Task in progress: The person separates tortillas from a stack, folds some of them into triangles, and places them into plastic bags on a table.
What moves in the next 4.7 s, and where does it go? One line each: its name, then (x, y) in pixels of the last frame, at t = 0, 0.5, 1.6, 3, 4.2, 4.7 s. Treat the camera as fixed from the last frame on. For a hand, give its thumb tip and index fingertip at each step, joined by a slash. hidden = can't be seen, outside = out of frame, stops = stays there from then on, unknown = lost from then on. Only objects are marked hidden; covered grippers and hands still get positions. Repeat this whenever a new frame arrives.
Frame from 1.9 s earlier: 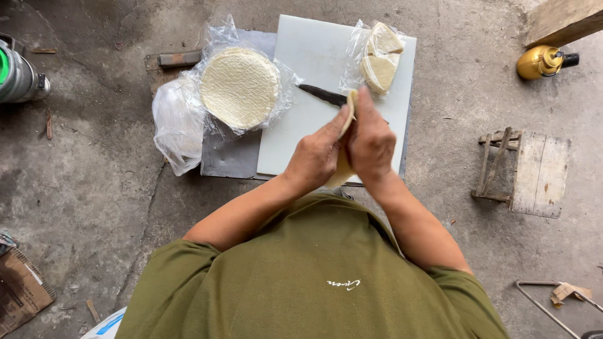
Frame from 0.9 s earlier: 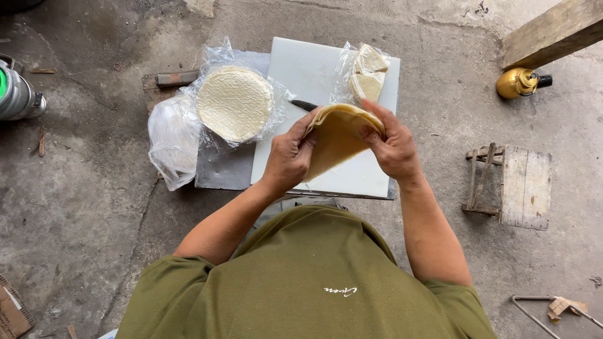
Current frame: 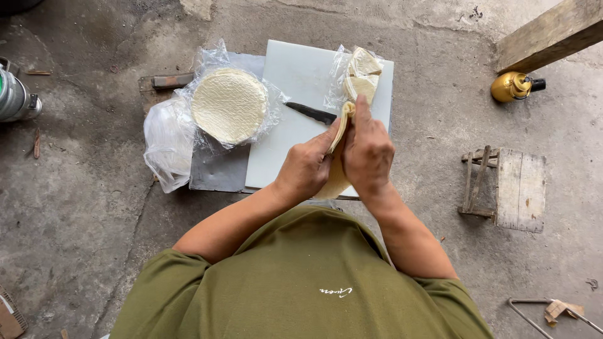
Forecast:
small stack of round tortillas: (338, 151) (335, 143) (339, 147) (334, 134) (337, 158) (337, 149)
left hand: (329, 145)/(337, 107) (328, 143)/(336, 108) (332, 143)/(340, 105) (335, 140)/(338, 104) (333, 142)/(340, 116) (323, 136)/(318, 125)
right hand: (341, 134)/(357, 107) (349, 132)/(355, 101) (344, 128)/(359, 101) (345, 132)/(356, 105) (344, 133)/(359, 107) (359, 138)/(356, 126)

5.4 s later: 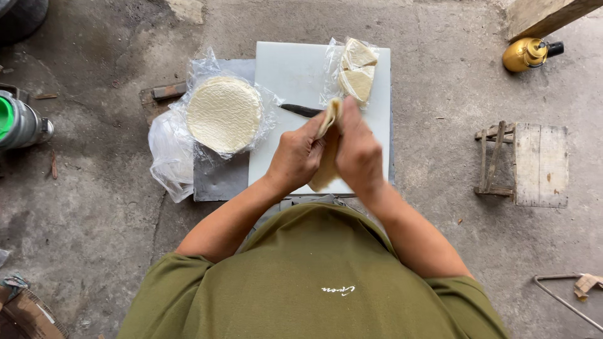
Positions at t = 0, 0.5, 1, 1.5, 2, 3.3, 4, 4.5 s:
small stack of round tortillas: (329, 143) (332, 138) (325, 143) (317, 136) (329, 150) (327, 134) (317, 134) (331, 135)
left hand: (326, 134)/(331, 105) (312, 130)/(312, 113) (324, 140)/(324, 114) (316, 138)/(318, 107) (318, 135)/(318, 123) (316, 133)/(311, 103) (315, 143)/(319, 103) (314, 133)/(314, 115)
right hand: (340, 126)/(349, 94) (355, 124)/(351, 106) (329, 132)/(336, 103) (329, 141)/(329, 112) (341, 137)/(336, 121) (342, 134)/(339, 110) (332, 139)/(331, 112) (350, 124)/(347, 111)

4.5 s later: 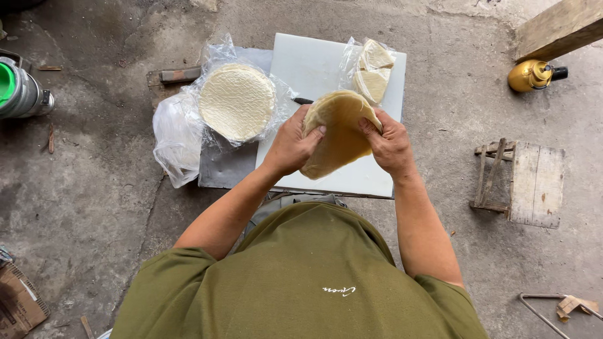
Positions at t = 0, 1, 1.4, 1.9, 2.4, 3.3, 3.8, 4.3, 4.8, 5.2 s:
small stack of round tortillas: (339, 132) (311, 147) (320, 138) (322, 140) (320, 141) (314, 153) (317, 155) (315, 159) (318, 161) (318, 164)
single thin tortilla: hidden hidden hidden hidden hidden (314, 140) (319, 143) (326, 144) (330, 147) (331, 148)
left hand: (323, 129)/(324, 111) (291, 147)/(294, 149) (293, 148)/(296, 150) (298, 153)/(299, 153) (302, 148)/(300, 148) (303, 154)/(301, 150) (302, 154)/(301, 146) (306, 141)/(303, 143) (313, 143)/(311, 147) (315, 145)/(313, 147)
right hand: (359, 123)/(357, 110) (305, 136)/(309, 131) (301, 155)/(305, 154) (303, 155)/(307, 155) (311, 153)/(313, 153) (321, 141)/(324, 145) (306, 139)/(311, 137) (323, 140)/(328, 143) stops

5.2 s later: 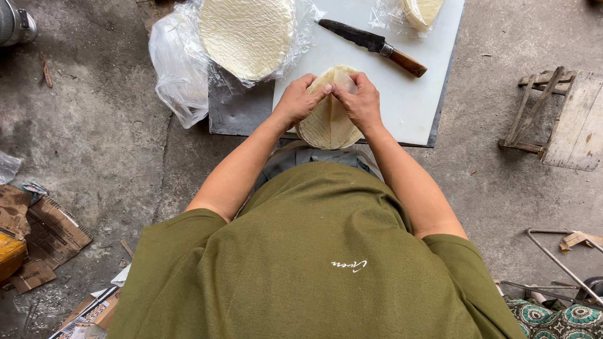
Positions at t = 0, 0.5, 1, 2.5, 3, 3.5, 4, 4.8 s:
small stack of round tortillas: (326, 111) (323, 100) (300, 80) (232, 38) (274, 70) (296, 81) stops
single thin tortilla: (344, 105) (356, 99) (395, 101) (360, 106) stops
knife with wooden handle: (372, 44) (372, 44) (372, 44) (367, 43) (346, 26) stops
left hand: (325, 87)/(321, 88) (310, 78)/(314, 78) (273, 57)/(279, 57) (196, 41)/(201, 29) (246, 67)/(254, 57) (300, 107)/(296, 100) (294, 98)/(300, 99) (298, 91)/(288, 79)
right hand: (334, 86)/(343, 83) (366, 78)/(365, 82) (421, 92)/(417, 97) (397, 77)/(406, 57) (341, 74)/(349, 57) (301, 109)/(301, 95) (305, 118)/(308, 107) (304, 97)/(307, 94)

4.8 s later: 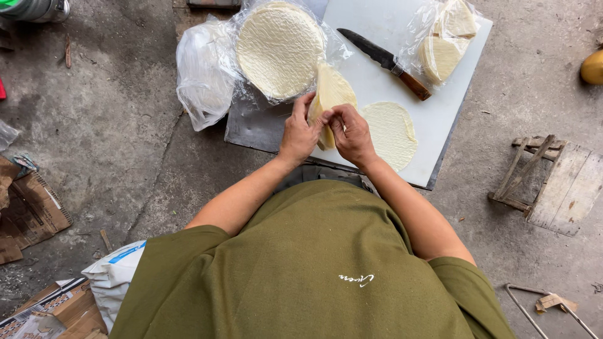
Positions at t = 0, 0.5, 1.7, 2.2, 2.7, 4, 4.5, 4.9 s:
small stack of round tortillas: (332, 99) (327, 120) (314, 98) (300, 81) stops
single thin tortilla: hidden hidden (410, 118) (374, 119) (362, 133) (364, 91) (385, 116) (364, 120)
left hand: (325, 111)/(316, 98) (315, 111)/(315, 105) (288, 68)/(294, 73) (354, 111)/(363, 99) (357, 118)/(368, 100) (359, 134)/(379, 104) (369, 133)/(371, 122) (350, 116)/(353, 119)
right hand: (328, 117)/(332, 115) (321, 116)/(330, 106) (454, 114)/(450, 116) (373, 127)/(370, 125) (370, 128)/(360, 125) (396, 119)/(385, 115) (374, 126)/(368, 127) (372, 128)/(367, 129)

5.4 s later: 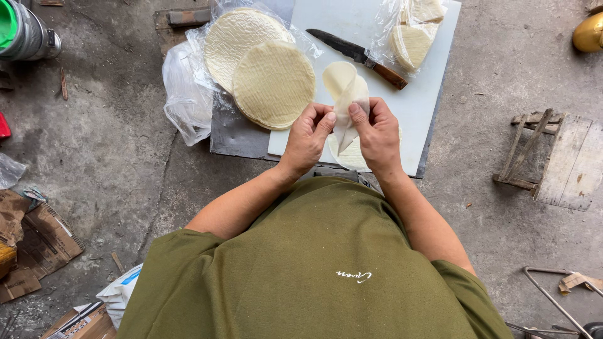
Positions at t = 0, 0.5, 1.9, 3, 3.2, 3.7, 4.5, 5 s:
single thin tortilla: (352, 105) (364, 96) (442, 126) (377, 125) (377, 123) (378, 121) (378, 121) hidden
single thin tortilla: (339, 102) (340, 93) (271, 97) (238, 91) (243, 95) (370, 125) (401, 111) (366, 125)
left hand: (336, 114)/(337, 113) (327, 96)/(332, 104) (243, 70)/(250, 73) (219, 68)/(225, 62) (231, 70)/(237, 64) (378, 154)/(380, 130) (326, 97)/(336, 112) (336, 123)/(333, 115)
right hand: (353, 108)/(351, 108) (378, 106)/(369, 100) (464, 115)/(451, 111) (331, 141)/(337, 126) (329, 156)/(334, 138) (399, 122)/(376, 120) (387, 130)/(383, 114) (365, 160)/(351, 148)

